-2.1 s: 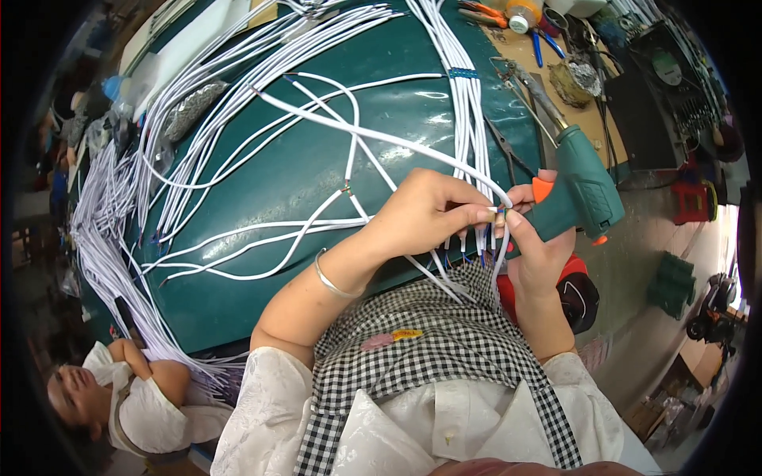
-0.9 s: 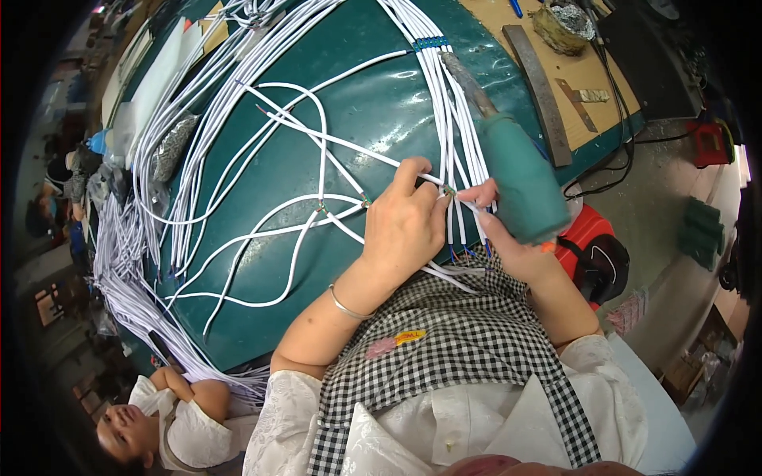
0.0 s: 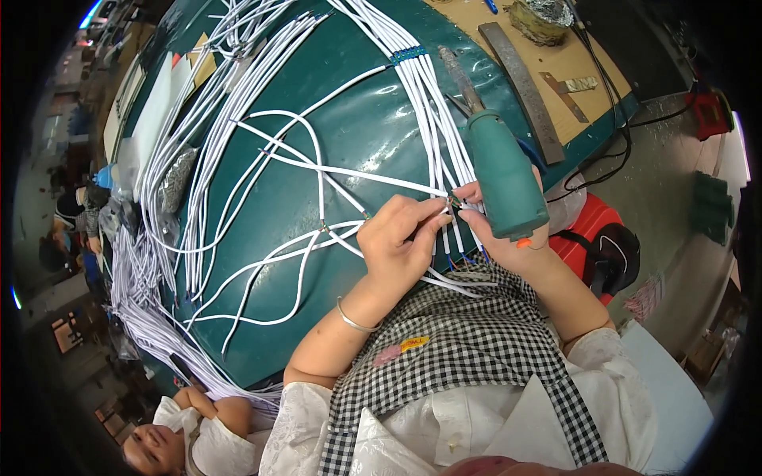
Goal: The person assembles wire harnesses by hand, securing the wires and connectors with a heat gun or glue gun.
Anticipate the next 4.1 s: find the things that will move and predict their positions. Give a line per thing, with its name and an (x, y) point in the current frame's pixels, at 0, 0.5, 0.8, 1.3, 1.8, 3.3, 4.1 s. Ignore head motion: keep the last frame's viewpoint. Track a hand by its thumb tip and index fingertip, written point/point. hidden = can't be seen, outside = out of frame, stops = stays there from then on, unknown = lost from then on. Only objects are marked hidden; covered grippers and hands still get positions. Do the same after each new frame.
green soldering gun: (502, 169) (508, 164) (508, 171) (584, 233) (527, 180) (507, 196) (552, 207)
white cable harness with small circuit board: (454, 201) (450, 203) (448, 203) (440, 206) (445, 206) (442, 216) (446, 218)
left hand: (444, 215)/(442, 200) (432, 216)/(444, 204) (434, 224)/(446, 206) (418, 223)/(437, 205) (437, 214)/(437, 208) (434, 237)/(439, 220) (444, 222)/(438, 218)
right hand: (466, 210)/(479, 180) (464, 207)/(489, 165) (481, 203)/(500, 170) (570, 286)/(562, 236) (491, 239)/(489, 189) (475, 239)/(464, 217) (504, 258)/(504, 212)

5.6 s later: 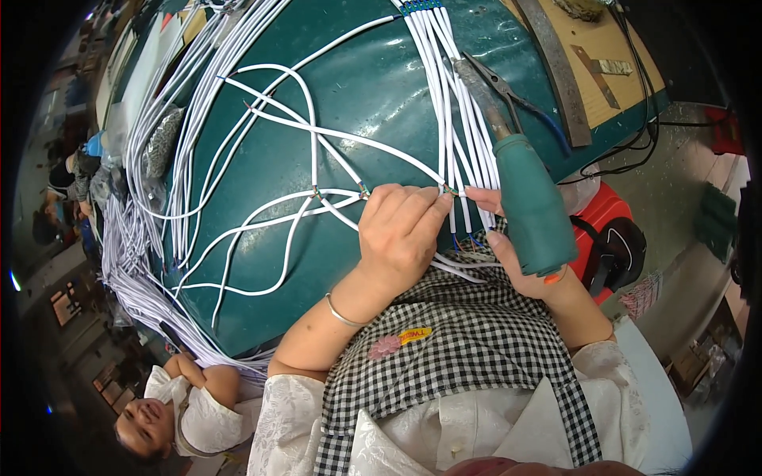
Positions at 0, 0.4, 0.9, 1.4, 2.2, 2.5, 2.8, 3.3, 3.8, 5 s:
green soldering gun: (530, 200) (592, 201) (525, 204) (506, 209) (513, 207) (513, 205) (506, 207) (585, 236) (585, 247) (587, 243)
left hand: (439, 213)/(447, 193) (448, 200)/(448, 190) (450, 202)/(447, 198) (445, 193)/(436, 192) (436, 224)/(445, 196) stops
right hand: (491, 233)/(481, 207) (537, 252)/(540, 198) (487, 245)/(485, 204) (477, 249)/(487, 201) (484, 245)/(492, 195) (480, 243)/(491, 194) (481, 239)/(492, 183) (555, 283)/(555, 226) (563, 296)/(563, 254) (568, 290)/(570, 232)

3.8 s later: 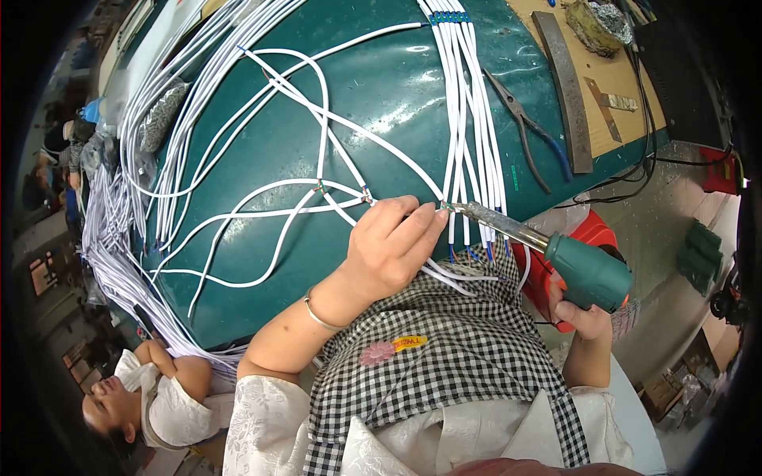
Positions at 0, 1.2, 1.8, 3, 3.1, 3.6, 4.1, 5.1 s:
green soldering gun: (581, 267) (585, 263) (585, 263) (642, 136) (637, 123) (624, 107) (629, 112) (629, 112)
white cable harness with small circuit board: (446, 206) (444, 204) (444, 205) (441, 205) (442, 202) (448, 203) (453, 209) (473, 158)
white cable harness with small circuit board: (319, 186) (319, 186) (319, 186) (319, 186) (319, 186) (319, 186) (319, 186) (435, 127)
left hand: (431, 230)/(443, 210) (433, 233)/(443, 211) (433, 231)/(444, 210) (421, 225)/(436, 206) (426, 219)/(434, 204) (437, 207)/(439, 187) (436, 214)/(439, 194) (438, 144)/(433, 128)
right hand: (554, 313)/(556, 273) (560, 308)/(565, 253) (557, 309)/(561, 269) (651, 158)/(626, 144) (650, 143)/(624, 130) (629, 131)/(641, 134) (468, 207)/(458, 186) (502, 141)/(482, 124)

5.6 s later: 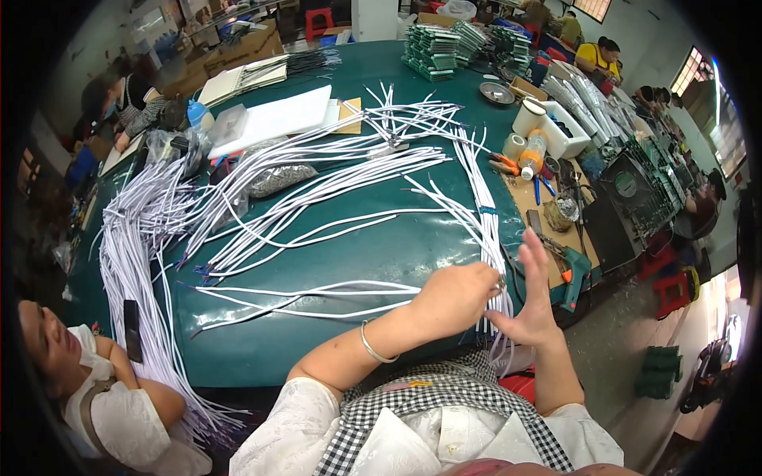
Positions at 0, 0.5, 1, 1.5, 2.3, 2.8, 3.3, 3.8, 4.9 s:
white cable harness with small circuit board: (497, 286) (477, 320) (470, 264) (361, 144) (374, 156) (373, 148) hidden hidden hidden
white cable harness with small circuit board: (492, 288) (483, 319) (484, 266) (361, 148) (375, 159) hidden hidden hidden hidden
white cable bundle joined by blue-green circuit strip: (488, 211) (488, 211) (488, 211) (488, 211) (488, 211) (488, 211) (488, 211) (497, 202) (513, 256)
single white cable: (312, 239) (312, 239) (312, 239) (312, 239) (312, 239) (308, 244) (327, 230) (335, 230) (346, 227)
bunch of loose white cables: (316, 190) (316, 190) (316, 190) (316, 190) (316, 190) (323, 193) (339, 196) stops
left hand: (493, 294)/(490, 284) (472, 334)/(474, 310) (345, 257)/(348, 216) (210, 185)/(213, 164) (333, 205)/(331, 197) (385, 232)/(378, 227) (417, 237)/(411, 233) (416, 238)/(412, 236) (447, 237)/(459, 216)
right hand: (494, 301)/(530, 236) (501, 325)/(491, 295) (664, 294)/(676, 267) (559, 139)/(550, 119) (420, 171)/(413, 154) (413, 186)/(416, 175) (507, 223)/(510, 216) (487, 209)/(501, 199) (512, 277)/(496, 253)

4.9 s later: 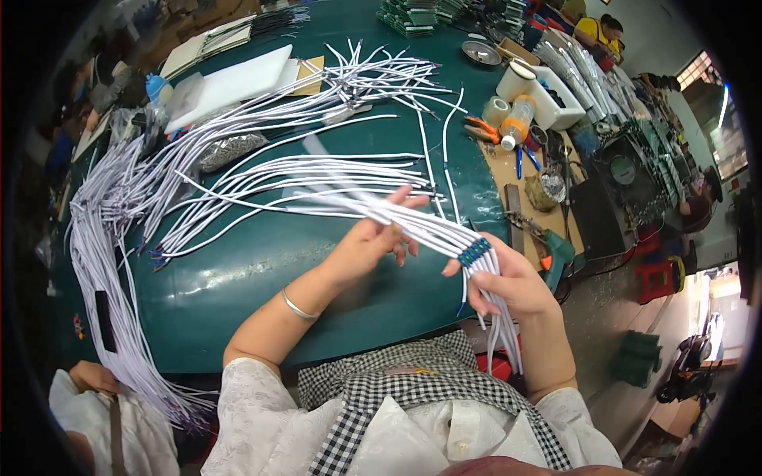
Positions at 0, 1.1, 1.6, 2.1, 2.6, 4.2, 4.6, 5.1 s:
green soldering gun: (557, 249) (557, 249) (557, 249) (557, 249) (560, 254) (521, 308) stops
white cable bundle joined by blue-green circuit strip: (474, 251) (445, 251) stops
single white cable: (286, 211) (287, 206) (313, 239) (318, 246) (319, 235) hidden (329, 232) (332, 230)
left hand: (400, 221)/(418, 194) (397, 228)/(388, 221) (428, 287)/(436, 279) (420, 290)/(434, 284) (419, 257)/(428, 256) unknown
right hand: (476, 272)/(459, 240) (441, 284)/(447, 258) (450, 277)/(443, 280) (489, 269)/(490, 270) (553, 273)/(558, 273) (498, 338)/(503, 312) stops

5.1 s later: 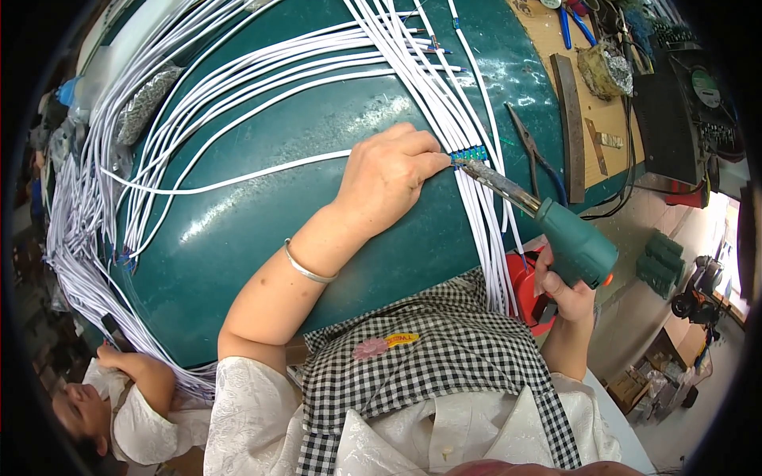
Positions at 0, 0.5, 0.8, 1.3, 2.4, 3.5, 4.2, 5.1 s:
green soldering gun: (571, 238) (609, 223) (570, 207) (562, 226) (552, 228) (555, 220) (590, 241) (566, 244)
single white cable: (281, 167) (278, 168) (273, 171) (275, 187) stops
bunch of loose white cables: (250, 74) (250, 74) (250, 74) (230, 102) (217, 141) (244, 130) stops
single white cable: hidden hidden hidden hidden hidden (303, 199) (265, 190) (270, 187)
left hand: (425, 165)/(444, 161) (425, 165)/(444, 161) (425, 166)/(440, 160) (321, 88)/(319, 51) (384, 113)/(380, 103) (471, 267)/(487, 259) (417, 169)/(441, 162) (420, 167)/(443, 162)
right hand: (541, 279)/(547, 238) (587, 272)/(567, 208) (545, 261)/(526, 193) (515, 266)/(523, 203) (505, 268)/(517, 209) (499, 252)/(515, 218) (558, 288)/(567, 228) (531, 290)/(536, 249)

